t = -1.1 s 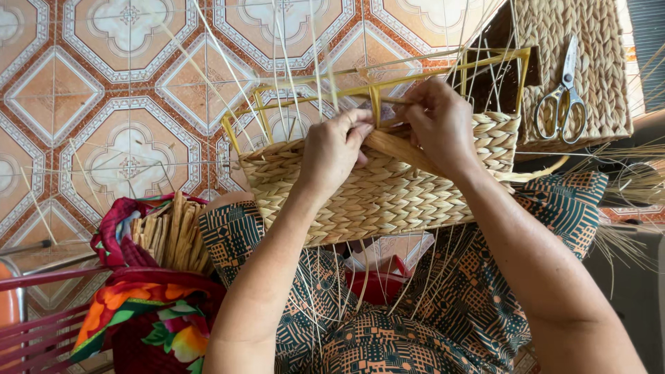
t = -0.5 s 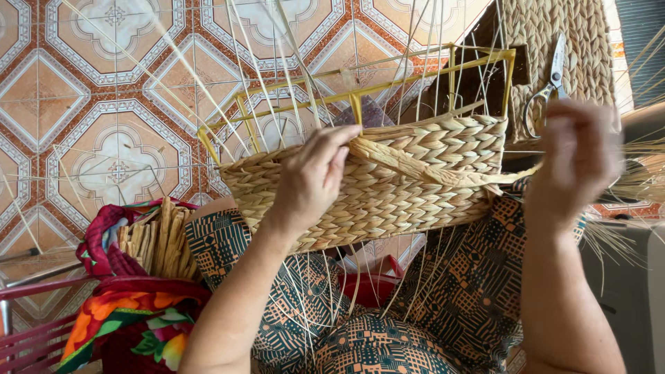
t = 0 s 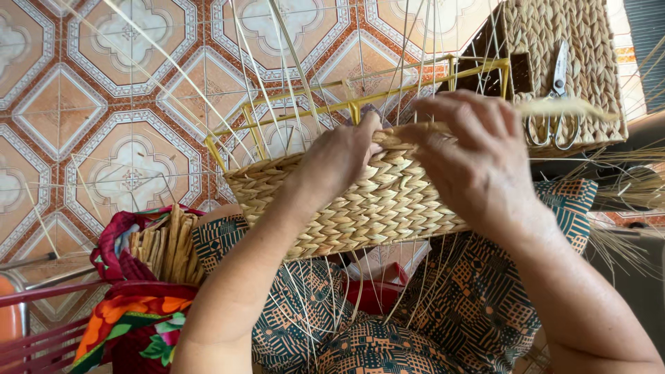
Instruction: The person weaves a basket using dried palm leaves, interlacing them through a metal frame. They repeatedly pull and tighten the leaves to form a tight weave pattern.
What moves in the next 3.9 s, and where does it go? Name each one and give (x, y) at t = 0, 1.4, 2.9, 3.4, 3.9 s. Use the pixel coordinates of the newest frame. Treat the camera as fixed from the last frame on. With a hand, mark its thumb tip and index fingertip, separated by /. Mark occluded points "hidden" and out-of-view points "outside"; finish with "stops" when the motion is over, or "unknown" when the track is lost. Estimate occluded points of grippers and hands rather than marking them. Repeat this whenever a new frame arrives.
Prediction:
wide dried palm leaf strip: (488, 116) (458, 133) (455, 146) (436, 183) (423, 151)
thin brown palm leaf strip: hidden hidden (390, 171) (421, 111) hidden
left hand: (362, 140)/(369, 135) (363, 134)/(372, 132) (377, 133)/(374, 129) (383, 138)/(378, 134) (385, 132)/(391, 139)
right hand: (414, 159)/(414, 144) (419, 143)/(409, 138) (389, 183)/(399, 154) (402, 141)/(406, 130) (392, 149)/(391, 143)

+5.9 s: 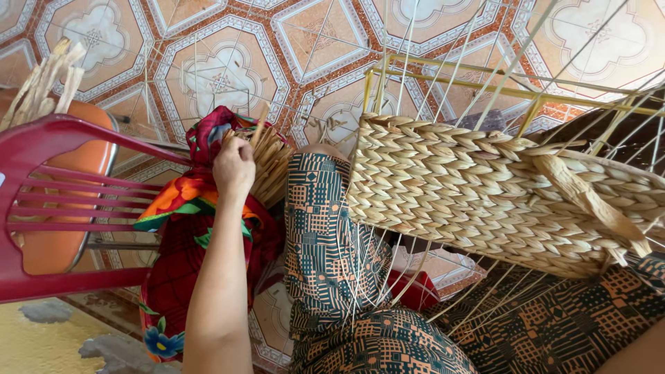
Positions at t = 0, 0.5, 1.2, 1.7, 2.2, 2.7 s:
woven basket on metal frame: (499, 187) (499, 187) (481, 187) (483, 189) (484, 189) (479, 194)
wide dried palm leaf strip: (587, 199) (587, 199) (576, 214) (534, 194) (516, 188) (568, 182)
long dried palm leaf strip: (257, 130) (428, 207) (571, 238) outside (656, 246) hidden
left hand: (249, 141)/(248, 143) (420, 218)/(419, 222) (537, 157)/(543, 141) (513, 165)/(516, 161) (525, 166)/(530, 154) (530, 168)/(536, 162)

